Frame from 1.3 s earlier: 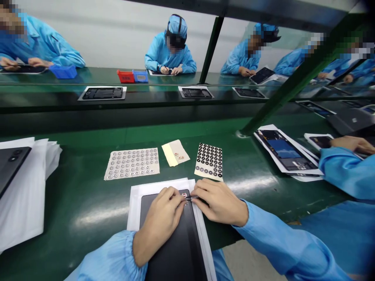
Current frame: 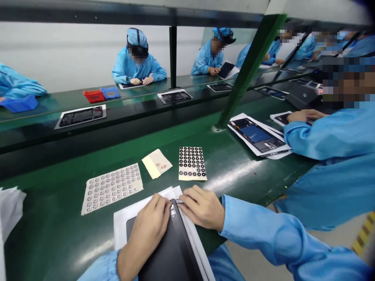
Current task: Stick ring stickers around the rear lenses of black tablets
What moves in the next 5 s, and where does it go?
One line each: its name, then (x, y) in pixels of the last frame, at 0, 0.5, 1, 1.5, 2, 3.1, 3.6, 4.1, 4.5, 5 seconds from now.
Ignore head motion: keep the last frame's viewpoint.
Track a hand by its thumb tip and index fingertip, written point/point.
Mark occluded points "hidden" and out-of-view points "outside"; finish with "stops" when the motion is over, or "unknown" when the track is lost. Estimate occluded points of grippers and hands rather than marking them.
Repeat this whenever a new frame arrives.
black tweezers: (180, 202) (196, 184) (195, 171) (189, 197) (182, 235) (171, 205) (180, 227) (180, 225) (180, 229) (181, 192)
black tablet on white foam sleeve: (167, 251) (167, 251) (167, 251) (167, 251) (167, 251) (167, 251) (167, 251) (167, 251) (167, 251) (158, 253)
left hand: (166, 201)/(168, 204) (167, 165)/(168, 171) (191, 170)/(188, 175) (183, 177)/(179, 171) (149, 208)/(153, 210) (122, 197)/(125, 185) (153, 202)/(157, 198) (152, 201)/(153, 199) (152, 200)/(154, 201) (148, 198)/(152, 198)
right hand: (182, 202)/(181, 197) (200, 178)/(196, 178) (189, 173)/(188, 173) (191, 177)/(189, 181) (175, 222)/(172, 219) (161, 207)/(162, 210) (185, 213)/(170, 208) (175, 213)/(170, 205) (173, 218)/(169, 208) (166, 202)/(174, 205)

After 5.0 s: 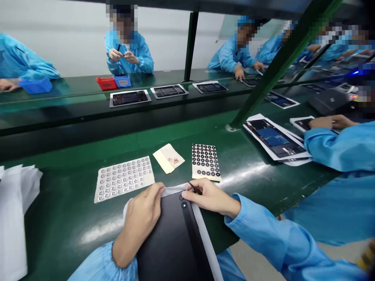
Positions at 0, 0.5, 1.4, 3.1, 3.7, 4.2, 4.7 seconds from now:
black tweezers: (195, 188) (196, 190) (196, 189) (196, 185) (195, 198) (195, 210) (192, 205)
left hand: (161, 190)/(164, 190) (161, 190)/(163, 190) (164, 191)/(165, 191) (143, 250)/(149, 233) unknown
right hand: (180, 196)/(186, 200) (178, 201)/(189, 201) (177, 201)/(194, 202) (178, 191)/(191, 196) (186, 201)/(182, 206) (198, 210)/(195, 208) (195, 205)/(194, 204)

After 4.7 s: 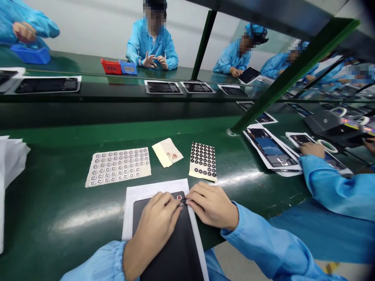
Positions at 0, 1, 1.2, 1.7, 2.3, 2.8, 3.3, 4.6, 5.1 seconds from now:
black tweezers: (186, 201) (183, 197) (185, 195) (182, 197) hidden hidden (205, 188) (189, 226) (180, 196)
left hand: (178, 206)/(181, 206) (174, 197)/(179, 198) (175, 198)/(180, 199) (175, 197)/(179, 198) (176, 198)/(181, 196) (172, 161)/(171, 162) (191, 158)/(188, 167) (159, 192)/(160, 192) (126, 175)/(134, 165)
right hand: (189, 200)/(187, 200) (185, 197)/(187, 198) (189, 196)/(188, 196) (185, 195)/(189, 197) (191, 202)/(186, 196) (208, 181)/(204, 177) (210, 181)/(208, 182) (185, 212)/(180, 205) (169, 195)/(165, 199)

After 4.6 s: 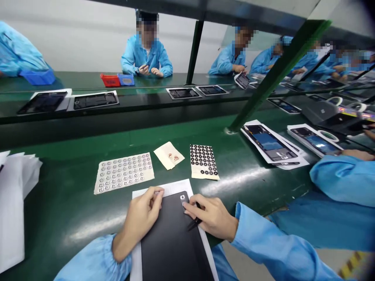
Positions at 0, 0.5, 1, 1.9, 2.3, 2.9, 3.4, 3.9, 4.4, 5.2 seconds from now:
black tweezers: (194, 223) (182, 195) (139, 176) (192, 217) (193, 214) (205, 203) (198, 187) (194, 189) stops
left hand: (163, 193)/(164, 193) (131, 180)/(138, 170) (132, 187)/(139, 175) (163, 197)/(165, 197) (164, 198)/(166, 196) (160, 196)/(163, 190) (155, 193)/(158, 193) (154, 191)/(157, 192) stops
right hand: (189, 210)/(184, 205) (172, 195)/(169, 199) (143, 179)/(140, 177) (188, 205)/(181, 197) (189, 204)/(182, 197) (193, 195)/(185, 187) (183, 191)/(188, 197) (181, 199)/(188, 201) (179, 199)/(185, 200) (179, 198)/(185, 201)

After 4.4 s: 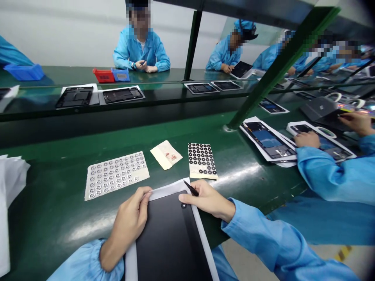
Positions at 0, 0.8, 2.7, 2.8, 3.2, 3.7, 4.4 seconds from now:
black tweezers: (191, 189) (191, 189) hidden hidden hidden hidden (358, 231)
black tablet on white foam sleeve: hidden hidden hidden hidden hidden (273, 139) (278, 192)
open tablet with blue battery: (268, 140) (268, 140) (268, 140) (268, 140) (274, 130) (274, 126) (270, 139)
right hand: (177, 202)/(183, 203) (177, 201)/(183, 204) (282, 164)/(283, 158) (280, 163)/(278, 156) (296, 155)/(293, 142) (298, 149)/(295, 139) (327, 205)/(328, 231)

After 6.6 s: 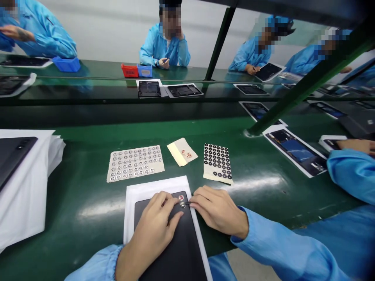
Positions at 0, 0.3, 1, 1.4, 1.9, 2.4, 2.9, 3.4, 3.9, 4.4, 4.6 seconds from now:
black tweezers: (187, 204) (187, 199) (187, 198) (187, 198) (205, 193) (219, 189) (219, 190) (207, 205) (190, 226) (189, 217) (159, 169)
left hand: (178, 209)/(181, 202) (178, 201)/(182, 203) (177, 196)/(182, 198) (178, 197)/(182, 197) (179, 199)/(182, 197) (180, 147)/(182, 151) (217, 171)/(216, 178) (221, 175)/(219, 174) (165, 212)/(164, 209) (144, 171)/(148, 165) (142, 169)/(147, 159)
right hand: (193, 204)/(192, 204) (191, 199)/(192, 199) (190, 198)/(193, 198) (193, 199)/(192, 197) (193, 204)/(191, 195) (230, 182)/(224, 182) (226, 183)/(219, 179) (236, 166)/(230, 166) (187, 213)/(185, 207) (183, 206)/(182, 210) (158, 174)/(156, 172)

